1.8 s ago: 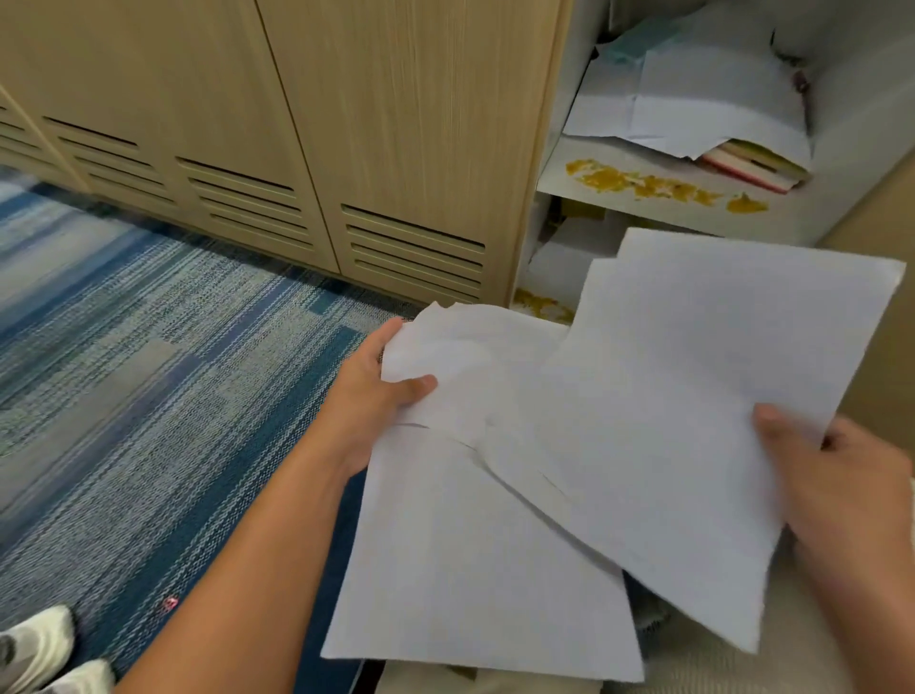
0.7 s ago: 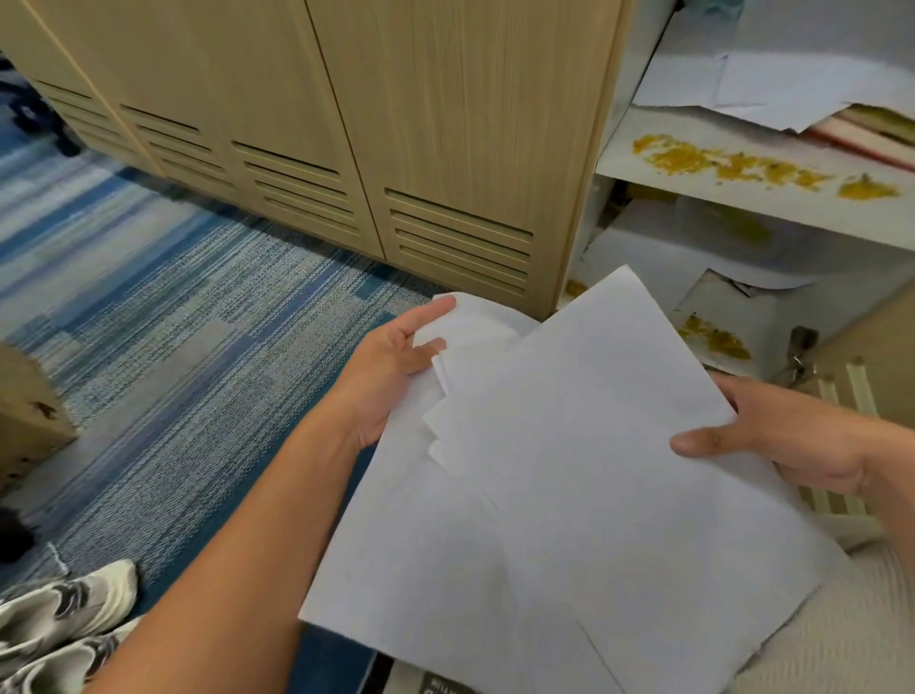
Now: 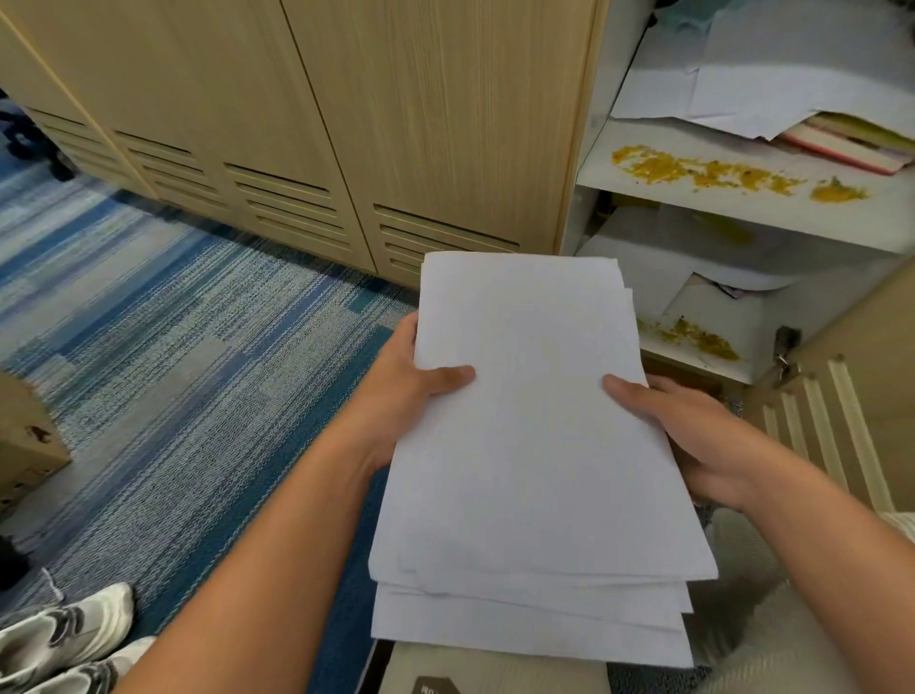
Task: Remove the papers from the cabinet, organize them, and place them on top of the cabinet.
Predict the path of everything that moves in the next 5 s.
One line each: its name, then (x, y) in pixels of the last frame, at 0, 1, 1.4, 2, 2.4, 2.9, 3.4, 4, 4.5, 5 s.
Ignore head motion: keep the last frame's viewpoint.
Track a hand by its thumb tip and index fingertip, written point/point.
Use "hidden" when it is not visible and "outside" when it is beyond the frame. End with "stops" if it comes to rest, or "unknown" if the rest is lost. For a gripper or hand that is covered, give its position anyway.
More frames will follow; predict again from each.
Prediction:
bunch of white paper sheets: (532, 444) (605, 230) outside outside outside outside stops
bunch of white paper sheets: (772, 74) (772, 74) (772, 74) (772, 74) (772, 74) (772, 74) (772, 74) (777, 12) (775, 17) (836, 7)
left hand: (472, 376)/(452, 318) (488, 324)/(482, 250) outside outside outside outside (706, 185)/(733, 175) (702, 152)/(738, 119) (688, 134)/(708, 109) (717, 19)/(684, 48)
right hand: (603, 387)/(596, 382) (641, 352)/(646, 299) outside outside outside outside (767, 148)/(764, 117) (760, 73)/(757, 54) (880, 45)/(832, 4) (870, 95)/(882, 56)

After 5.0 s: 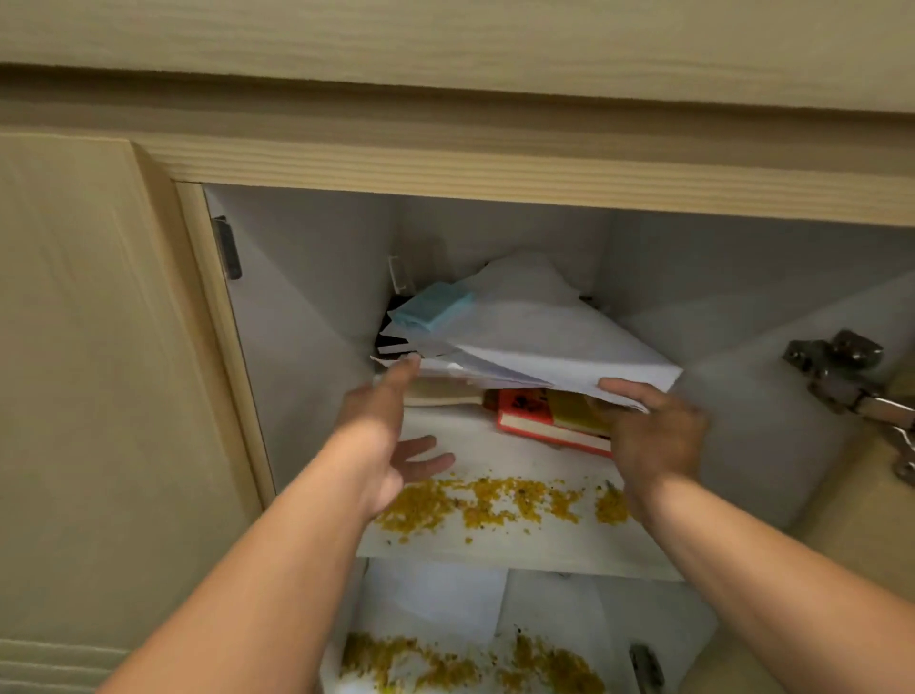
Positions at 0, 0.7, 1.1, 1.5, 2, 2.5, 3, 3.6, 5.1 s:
bunch of white paper sheets: (536, 341) (518, 387) (584, 393) hidden hidden hidden outside hidden hidden
left hand: (420, 358)/(399, 378) (460, 403)/(446, 391) (518, 424)/(514, 427) (468, 636)/(490, 542) unknown
right hand: (602, 413)/(597, 384) (588, 406)/(617, 392) (620, 406)/(617, 359) outside/(833, 467) outside outside (892, 480)/(857, 366) (827, 536)/(794, 405) (879, 572)/(866, 470)

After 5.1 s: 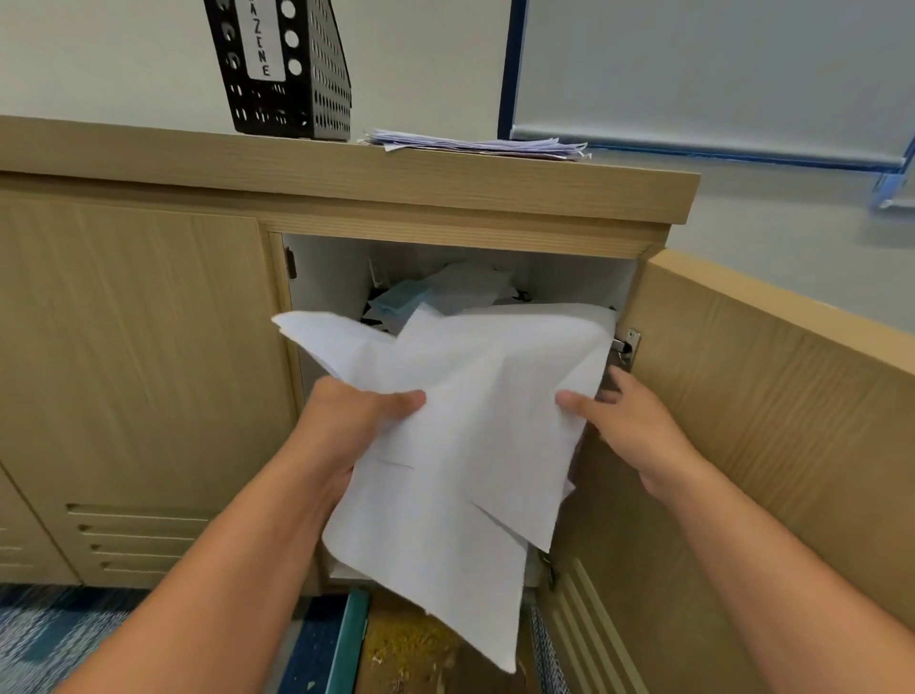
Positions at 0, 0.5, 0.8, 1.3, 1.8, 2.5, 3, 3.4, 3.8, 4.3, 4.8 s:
bunch of white paper sheets: (457, 451) (419, 447) (374, 638) outside outside outside (249, 499) (248, 538) (245, 616) (250, 682) (292, 615)
left hand: (427, 398)/(408, 379) (368, 393)/(352, 370) (273, 568)/(277, 565) outside outside outside outside outside outside outside outside
right hand: (558, 392)/(586, 366) (523, 342)/(521, 336) (480, 508)/(474, 486) outside outside/(374, 683) outside outside/(361, 613) outside/(342, 640) outside outside outside

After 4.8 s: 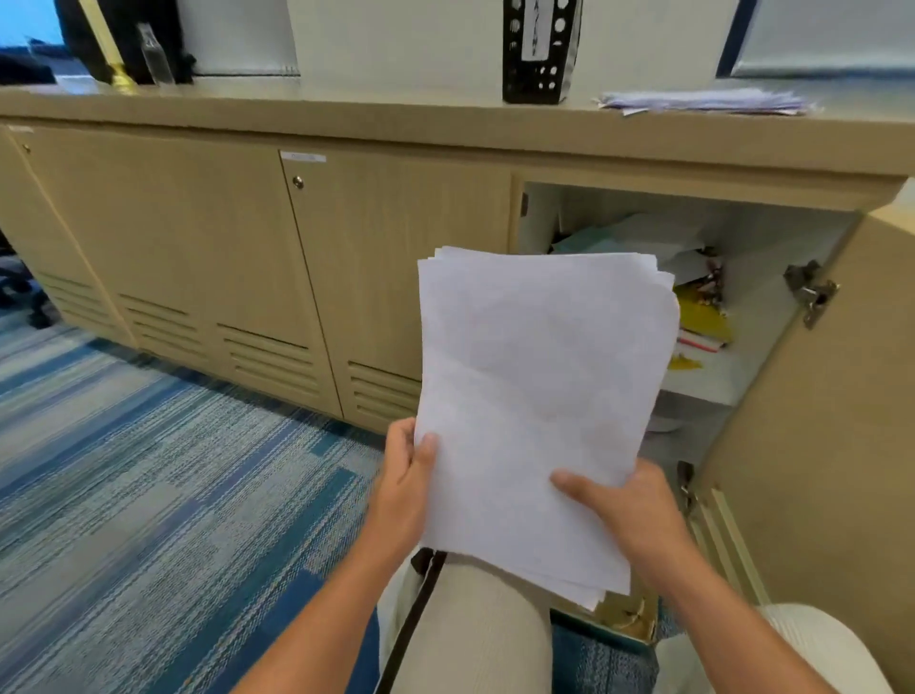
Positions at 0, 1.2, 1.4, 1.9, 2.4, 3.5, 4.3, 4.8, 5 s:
bunch of white paper sheets: (536, 408) (715, 31) (694, 89) (699, 88) (711, 97) stops
bunch of white paper sheets: (650, 240) (650, 240) (650, 240) (650, 240) (650, 240) (624, 244) (668, 240) (630, 259) (619, 262)
left hand: (434, 431)/(433, 425) (647, 65)/(648, 32) (624, 97)/(634, 73) (657, 87)/(641, 102) (620, 316)/(640, 313) (575, 368)/(579, 367) (574, 380)/(585, 376) (577, 385)/(581, 374) (580, 378)/(567, 360)
right hand: (554, 473)/(570, 451) (804, 42)/(806, 10) (788, 84)/(759, 82) (758, 85)/(761, 118) (670, 358)/(653, 349) (628, 265)/(628, 255) (719, 245)/(712, 237) (724, 279)/(703, 263) (706, 293)/(679, 268)

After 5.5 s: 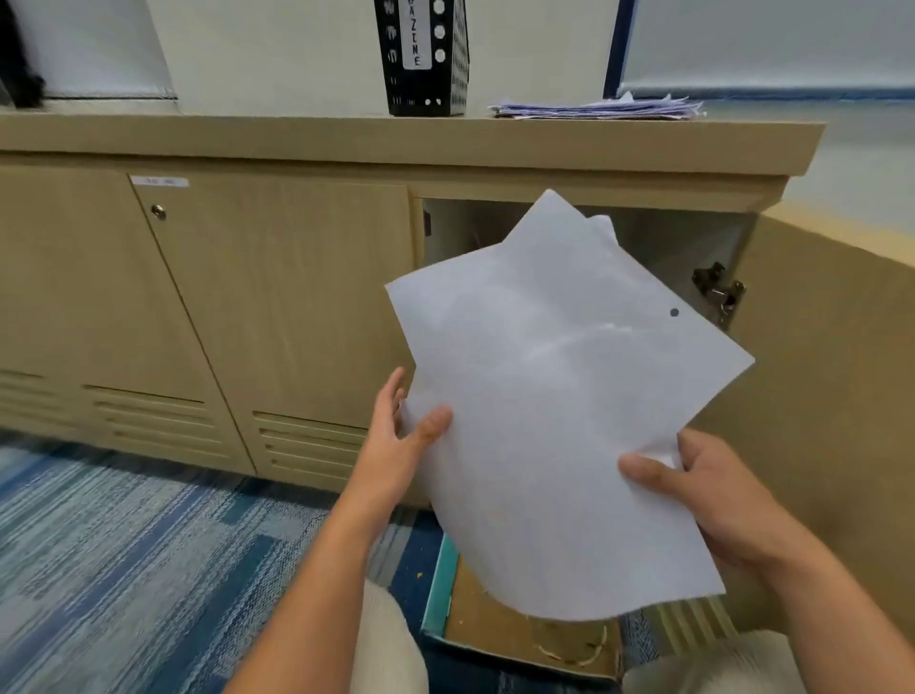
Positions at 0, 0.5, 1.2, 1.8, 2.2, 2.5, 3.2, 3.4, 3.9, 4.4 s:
bunch of white paper sheets: (558, 415) (487, 514) (430, 607) (409, 678) (405, 641) (405, 595) (376, 495) (372, 436) (464, 303) outside
left hand: (455, 399)/(402, 364) (393, 443)/(391, 447) (324, 561)/(316, 566) (344, 603)/(353, 578) (325, 593)/(334, 566) (333, 576)/(316, 505) (302, 533)/(273, 481) (291, 512)/(267, 449) (340, 434)/(345, 362) (457, 78)/outside
right hand: (615, 459)/(612, 449) (598, 447)/(572, 441) (526, 527)/(513, 524) (486, 588)/(472, 527) (488, 615)/(461, 532) (497, 481)/(467, 515) (435, 534)/(438, 483) (433, 484)/(433, 442) (517, 410)/(513, 352) (678, 93)/(705, 11)

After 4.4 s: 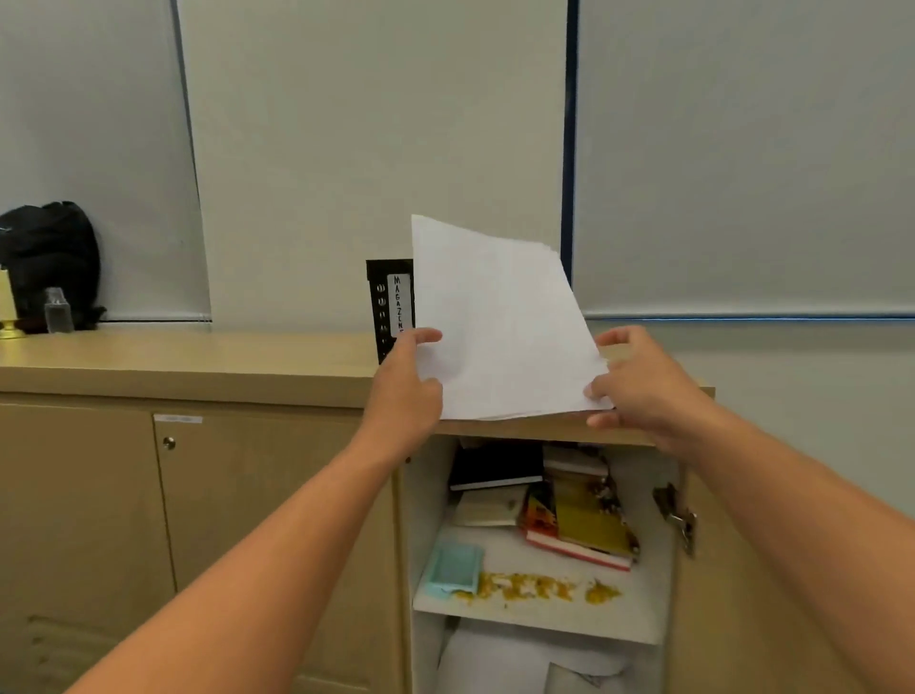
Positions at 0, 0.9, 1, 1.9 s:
bunch of white paper sheets: (497, 329) (520, 350) (525, 348) (538, 374)
left hand: (421, 385)/(439, 330) (469, 352)/(471, 346) (471, 351)/(472, 344) (482, 363)/(466, 366)
right hand: (584, 392)/(593, 338) (581, 351)/(571, 352) (584, 345)/(575, 347) (599, 365)/(605, 372)

